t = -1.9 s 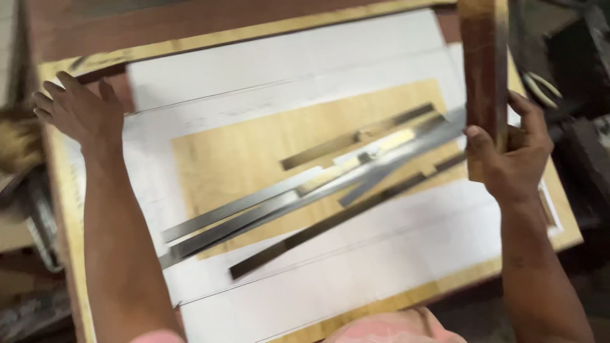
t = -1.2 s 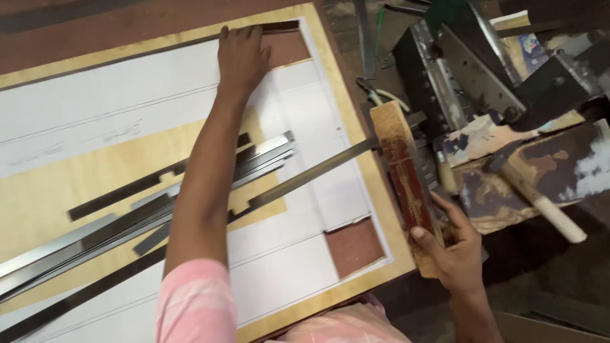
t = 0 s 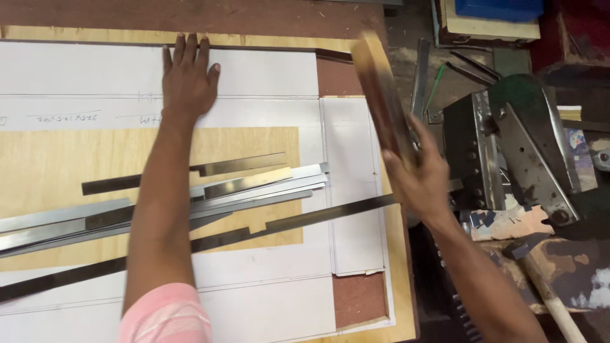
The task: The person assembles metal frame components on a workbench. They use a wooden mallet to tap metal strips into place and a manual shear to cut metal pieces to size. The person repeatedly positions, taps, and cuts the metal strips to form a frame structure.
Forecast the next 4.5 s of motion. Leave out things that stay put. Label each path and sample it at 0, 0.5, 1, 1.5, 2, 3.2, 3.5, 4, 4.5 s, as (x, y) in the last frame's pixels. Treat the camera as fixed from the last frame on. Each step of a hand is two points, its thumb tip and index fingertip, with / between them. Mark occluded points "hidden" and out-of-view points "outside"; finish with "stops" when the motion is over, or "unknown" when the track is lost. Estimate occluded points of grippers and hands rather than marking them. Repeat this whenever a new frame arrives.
reddish-brown wooden block mallet: (386, 110) (327, 63) (323, 85) (280, 97) (276, 118) (276, 118) (276, 118) (276, 118) hidden
long notched steel strip: (238, 234) (238, 234) (238, 234) (238, 234) (224, 245) outside outside outside outside
left hand: (216, 66)/(202, 40) (216, 66)/(209, 42) (210, 73)/(193, 42) (182, 154)/(165, 124) (172, 308)/(160, 293) outside outside outside outside
right hand: (387, 155)/(412, 116) (336, 106)/(343, 66) (334, 119)/(334, 81) (316, 129)/(316, 93) (308, 215)/(303, 205) outside (368, 339)/(370, 327) (390, 328)/(395, 312) (373, 327)/(380, 309)

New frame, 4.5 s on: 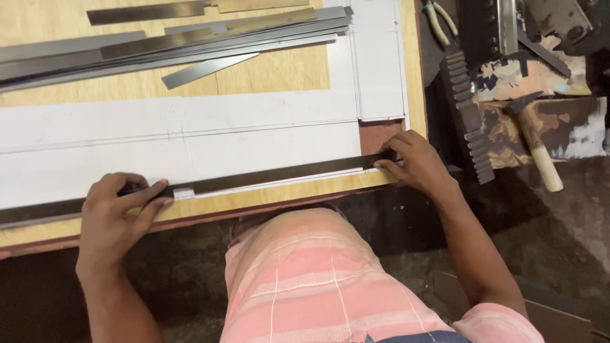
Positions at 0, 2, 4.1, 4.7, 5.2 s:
reddish-brown wooden block mallet: hidden hidden (430, 90) (516, 175) (511, 168)
long notched steel strip: (181, 188) (76, 204) (184, 192) (196, 183) (199, 181)
left hand: (170, 202)/(162, 180) (180, 180)/(176, 164) (163, 204)/(158, 198) (165, 197)/(186, 182) (166, 188)/(190, 180)
right hand: (377, 165)/(384, 148) (369, 47)/(386, 35) (434, 83)/(436, 56) (544, 152)/(544, 144) (497, 155)/(500, 140)

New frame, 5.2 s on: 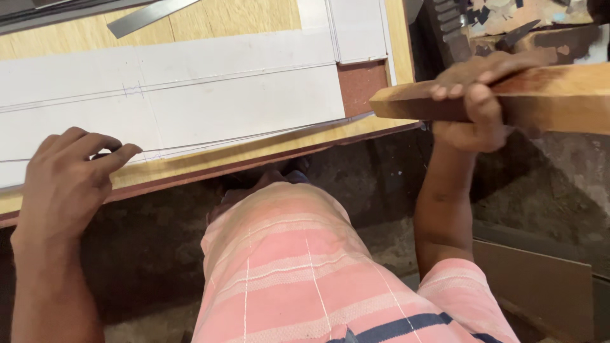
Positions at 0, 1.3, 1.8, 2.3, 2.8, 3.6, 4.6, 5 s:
reddish-brown wooden block mallet: (491, 100) (348, 143) (236, 173) (132, 156) (143, 190) (55, 201) (157, 152) (216, 149)
long notched steel strip: (143, 152) (149, 156) (115, 165) (86, 171) (64, 180) outside outside (67, 145)
left hand: (103, 162)/(132, 152) (118, 155)/(114, 153) (102, 160)/(108, 156) (89, 158)/(94, 152) outside outside outside outside
right hand: (477, 96)/(480, 78) (302, 137)/(315, 120) (201, 184)/(215, 165) (93, 169)/(107, 141) (116, 189)/(133, 159) (53, 187)/(34, 174) (158, 136)/(155, 126) (200, 145)/(205, 123)

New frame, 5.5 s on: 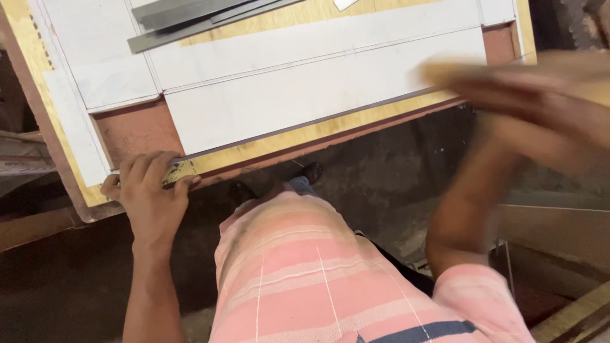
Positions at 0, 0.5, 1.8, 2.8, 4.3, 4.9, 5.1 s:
reddish-brown wooden block mallet: (524, 95) (476, 89) (581, 64) (493, 51) (351, 54) (358, 68) (353, 68)
long notched steel strip: (343, 113) (339, 116) (364, 128) (290, 116) stops
left hand: (191, 176)/(176, 159) (168, 195)/(158, 177) (480, 100)/(491, 72) (212, 148)/(195, 136) (228, 160)/(201, 143) (202, 171)/(173, 158) (202, 159)/(165, 138)
right hand: (479, 85)/(498, 64) (466, 82)/(480, 67) (569, 57)/(599, 45) (437, 68)/(449, 42) (356, 66)/(354, 35) (403, 76)/(390, 46) (412, 77)/(396, 47)

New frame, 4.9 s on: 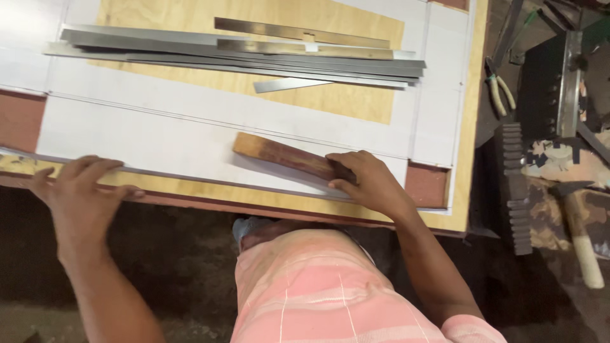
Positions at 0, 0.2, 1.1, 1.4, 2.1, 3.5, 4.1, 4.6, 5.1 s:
short notched steel strip: (305, 34) (305, 34) (305, 34) (305, 34) (318, 44) (452, 156) stops
short notched steel strip: (307, 50) (307, 50) (302, 45) (313, 53) (277, 45) (488, 197) (486, 193) (488, 197) (396, 107)
wooden-handled metal hammer: (579, 232) (579, 232) (579, 232) (579, 232) (579, 232) (529, 224) (538, 227) (530, 227) (528, 237)
left hand: (135, 196)/(114, 176) (135, 187)/(111, 159) (157, 29)/(125, 4) (280, 56)/(272, 30) (282, 37)/(284, 34) (466, 214)/(488, 193) (467, 218)/(485, 193) (466, 222)/(484, 198) (410, 149)/(423, 132)
right hand: (331, 187)/(329, 156) (341, 191)/(335, 160) (365, 46)/(363, 30) (363, 56)/(369, 46) (477, 221)/(492, 217) (531, 244)/(538, 222) (532, 237)/(547, 214) (529, 238)/(541, 213) (531, 252)/(535, 231)

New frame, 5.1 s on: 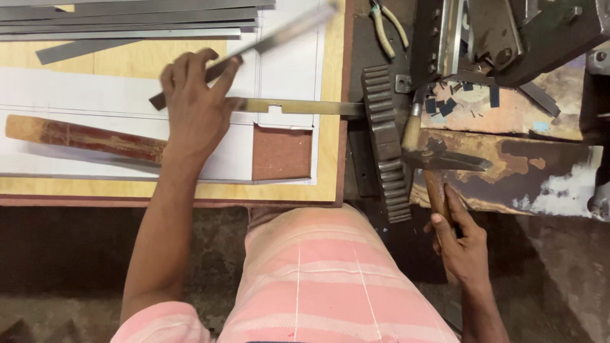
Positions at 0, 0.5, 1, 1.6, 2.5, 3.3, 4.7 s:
reddish-brown wooden block mallet: (95, 141) (95, 141) (95, 141) (95, 141) (95, 141) (95, 141) (101, 79)
short notched steel strip: (271, 105) (269, 142) (349, 150) (386, 145) (389, 145) (176, 134) outside
short notched steel strip: (246, 53) (188, 47) stops
wooden-handled metal hammer: (437, 195) (444, 200) (441, 206) (425, 184) (419, 188) (405, 183) hidden
left hand: (239, 106)/(243, 80) (254, 154)/(256, 139) (313, 177)/(326, 157) (350, 183)/(364, 155) (351, 188)/(361, 162) (217, 210)/(207, 205) outside
right hand: (433, 215)/(447, 187) (436, 217)/(453, 187) (433, 217)/(452, 188) (419, 204)/(432, 174) (416, 209)/(429, 175) (403, 186)/(411, 169) (108, 128)/(134, 111)

